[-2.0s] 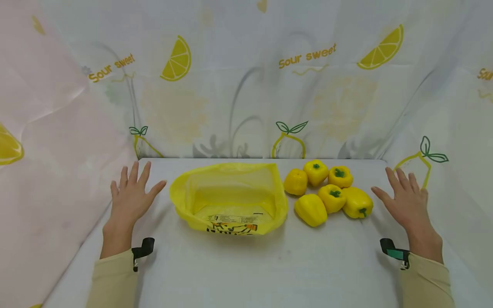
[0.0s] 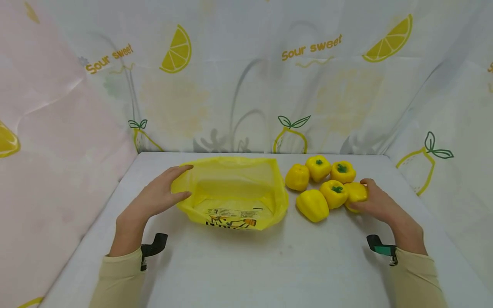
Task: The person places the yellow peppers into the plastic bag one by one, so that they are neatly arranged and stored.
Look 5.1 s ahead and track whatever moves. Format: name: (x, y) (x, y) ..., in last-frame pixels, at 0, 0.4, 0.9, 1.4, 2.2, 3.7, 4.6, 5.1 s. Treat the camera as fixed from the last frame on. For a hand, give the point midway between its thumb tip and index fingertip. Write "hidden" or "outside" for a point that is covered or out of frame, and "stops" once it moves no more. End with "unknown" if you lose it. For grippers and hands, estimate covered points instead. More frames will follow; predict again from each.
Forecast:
yellow bell pepper: (355, 197) (358, 189) (365, 179) (349, 165) (272, 171) (212, 188) (211, 183) (216, 181)
yellow plastic bag: (233, 193) (233, 194) (233, 193) (233, 193) (237, 194) stops
left hand: (186, 180) (186, 179) (186, 178) (187, 177) (191, 177) (200, 185) (197, 185) (194, 181)
right hand: (351, 193) (356, 187) (362, 174) (347, 161) (267, 171) (208, 184) (209, 181) (235, 180)

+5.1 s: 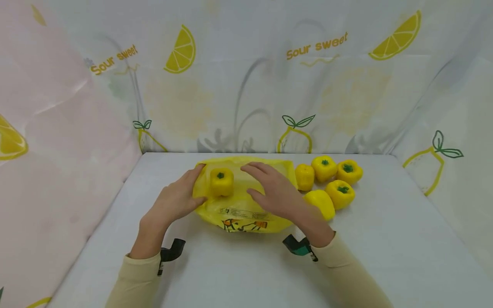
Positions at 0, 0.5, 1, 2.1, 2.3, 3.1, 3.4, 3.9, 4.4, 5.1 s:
yellow bell pepper: (322, 204) (322, 204) (318, 209) (316, 170) (301, 168) (247, 181) stops
right hand: (240, 181) (297, 164) (303, 198) (312, 165) (298, 164) (241, 181) (239, 176) (240, 178) (242, 176) (288, 158)

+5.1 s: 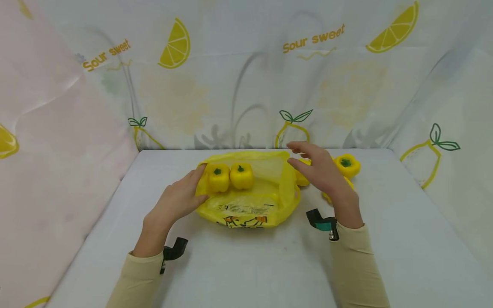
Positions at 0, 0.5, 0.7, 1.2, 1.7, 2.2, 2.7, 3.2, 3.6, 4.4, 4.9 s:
yellow bell pepper: (336, 192) (336, 192) (336, 189) (335, 189) (324, 168) (301, 159) (271, 167) (264, 171) (265, 174) (262, 176) (263, 178)
right hand: (285, 154) (326, 172) (331, 181) (330, 183) (320, 165) (296, 156) (265, 167) (261, 169) (260, 172) (258, 175) (264, 165)

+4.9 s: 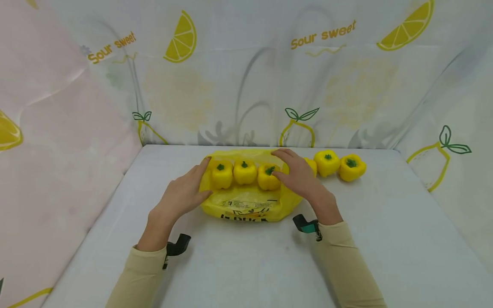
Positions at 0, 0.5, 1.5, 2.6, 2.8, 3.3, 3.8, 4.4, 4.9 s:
yellow bell pepper: (310, 167) (310, 167) (304, 182) (282, 167) (265, 174) (238, 186) (227, 193) (220, 193) (220, 193)
right hand: (269, 164) (300, 159) (295, 179) (270, 164) (256, 169) (232, 186) (225, 198) (216, 198) (227, 187)

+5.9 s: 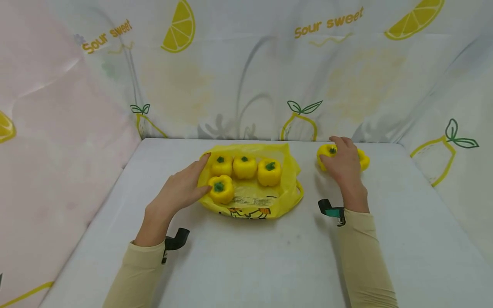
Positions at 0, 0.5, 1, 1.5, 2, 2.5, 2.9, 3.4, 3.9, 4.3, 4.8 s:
yellow bell pepper: (327, 156) (323, 154) (319, 155) (313, 144) (288, 151) (250, 179) (243, 189) (244, 186) (249, 186) stops
yellow bell pepper: (363, 160) (363, 160) (363, 160) (363, 160) (363, 160) (363, 160) (363, 160) (363, 160) (363, 160) (363, 160) (351, 158)
right hand: (323, 147) (318, 154) (318, 155) (311, 144) (285, 152) (250, 181) (244, 192) (244, 189) (269, 161) (326, 146) (348, 156)

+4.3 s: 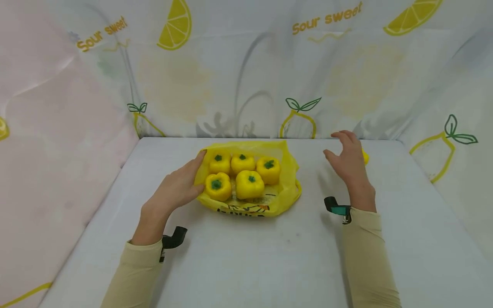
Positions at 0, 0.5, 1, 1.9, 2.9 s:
yellow bell pepper: (365, 158) (350, 156) (337, 153) (269, 170) (267, 188)
right hand: (325, 144) (347, 154) (334, 148) (270, 170) (265, 192)

